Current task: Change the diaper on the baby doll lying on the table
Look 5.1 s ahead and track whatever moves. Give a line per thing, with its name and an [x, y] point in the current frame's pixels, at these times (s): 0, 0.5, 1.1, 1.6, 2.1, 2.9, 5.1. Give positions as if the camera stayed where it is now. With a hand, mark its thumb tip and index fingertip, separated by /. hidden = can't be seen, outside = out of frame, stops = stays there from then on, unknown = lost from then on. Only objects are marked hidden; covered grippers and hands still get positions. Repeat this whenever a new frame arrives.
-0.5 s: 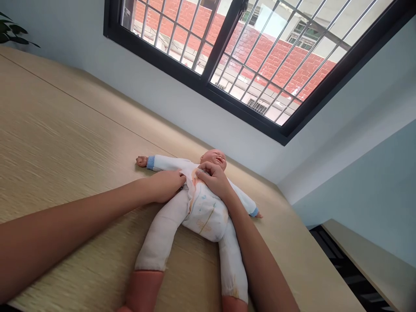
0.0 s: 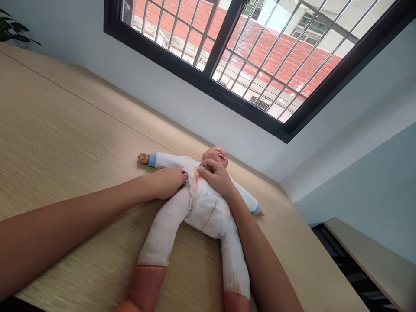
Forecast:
left hand: [179, 187]/[181, 186] [181, 184]/[181, 184] [199, 179]/[191, 184] [201, 175]/[190, 180] [190, 164]/[187, 170] [183, 175]/[182, 174] [201, 176]/[197, 176]

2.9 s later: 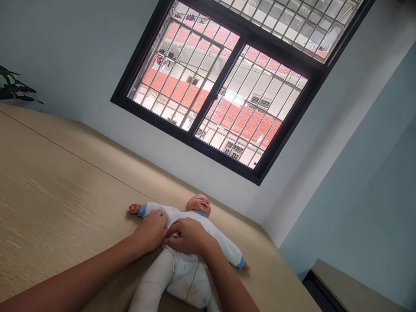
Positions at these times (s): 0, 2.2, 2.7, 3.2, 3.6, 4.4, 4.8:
white patterned diaper: [190, 272] [186, 262] [198, 264] [198, 266] [199, 264] [199, 265] [196, 266]
left hand: [167, 228]/[165, 227] [185, 228]/[180, 228] [190, 242]/[200, 236] [199, 256]/[203, 237] [194, 257]/[195, 242] [192, 251]/[188, 242] [194, 252]/[191, 240]

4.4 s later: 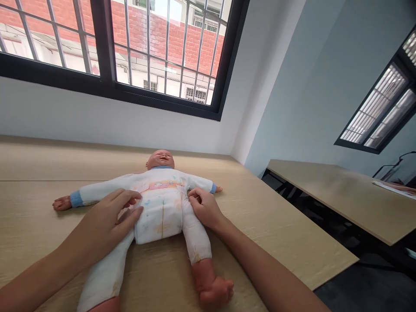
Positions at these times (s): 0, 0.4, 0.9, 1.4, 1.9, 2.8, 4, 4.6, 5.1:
baby doll in white suit: [160, 190] [158, 190] [155, 198] stops
white patterned diaper: [160, 211] [156, 214] [144, 225] [144, 226] [142, 226] [143, 226] [143, 225] [146, 226] [147, 225]
left hand: [143, 206]/[141, 200] [145, 206]/[144, 197] [137, 197]/[137, 194] [138, 199]/[142, 194] [137, 200]/[140, 201] [136, 199]/[140, 194] [137, 201]/[143, 192] [136, 202]/[144, 193] [135, 204]/[145, 199]
right hand: [192, 198]/[189, 199] [188, 202]/[180, 201] [176, 214]/[178, 217] [178, 212]/[170, 195] [178, 210]/[169, 202] [179, 211]/[171, 202] [179, 209]/[167, 201] [178, 210]/[169, 202] [178, 210]/[170, 202]

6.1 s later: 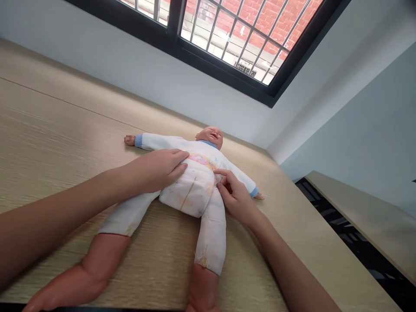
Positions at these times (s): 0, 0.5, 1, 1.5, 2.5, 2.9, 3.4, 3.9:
baby doll in white suit: [197, 165] [197, 165] [197, 165] [197, 165] [197, 165] [197, 165] [220, 176] [216, 175]
white patterned diaper: [190, 185] [190, 185] [189, 185] [188, 186] [195, 187] [199, 188] [223, 195] hidden
left hand: [187, 163]/[189, 160] [187, 163]/[189, 160] [177, 154]/[165, 163] unknown
right hand: [219, 184]/[213, 174] [219, 185]/[213, 174] [223, 184]/[217, 183] [235, 176]/[231, 178] [225, 172]/[229, 187] [227, 181]/[233, 192] [240, 189]/[246, 195] unknown

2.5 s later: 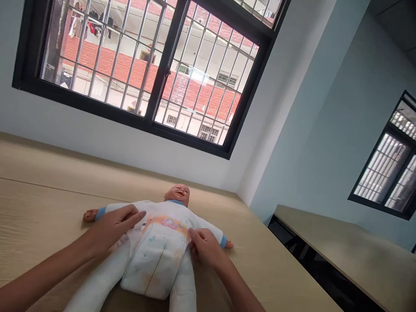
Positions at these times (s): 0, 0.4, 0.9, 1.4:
baby doll in white suit: [166, 227] [166, 227] [185, 235] [180, 234]
white patterned diaper: [158, 256] [163, 257] [189, 259] hidden
left hand: [142, 215]/[130, 226] [147, 228]/[133, 237] [148, 260]/[145, 266] [180, 230]/[175, 227]
right hand: [189, 230]/[194, 247] [191, 241]/[198, 252] [206, 247]/[213, 252] unknown

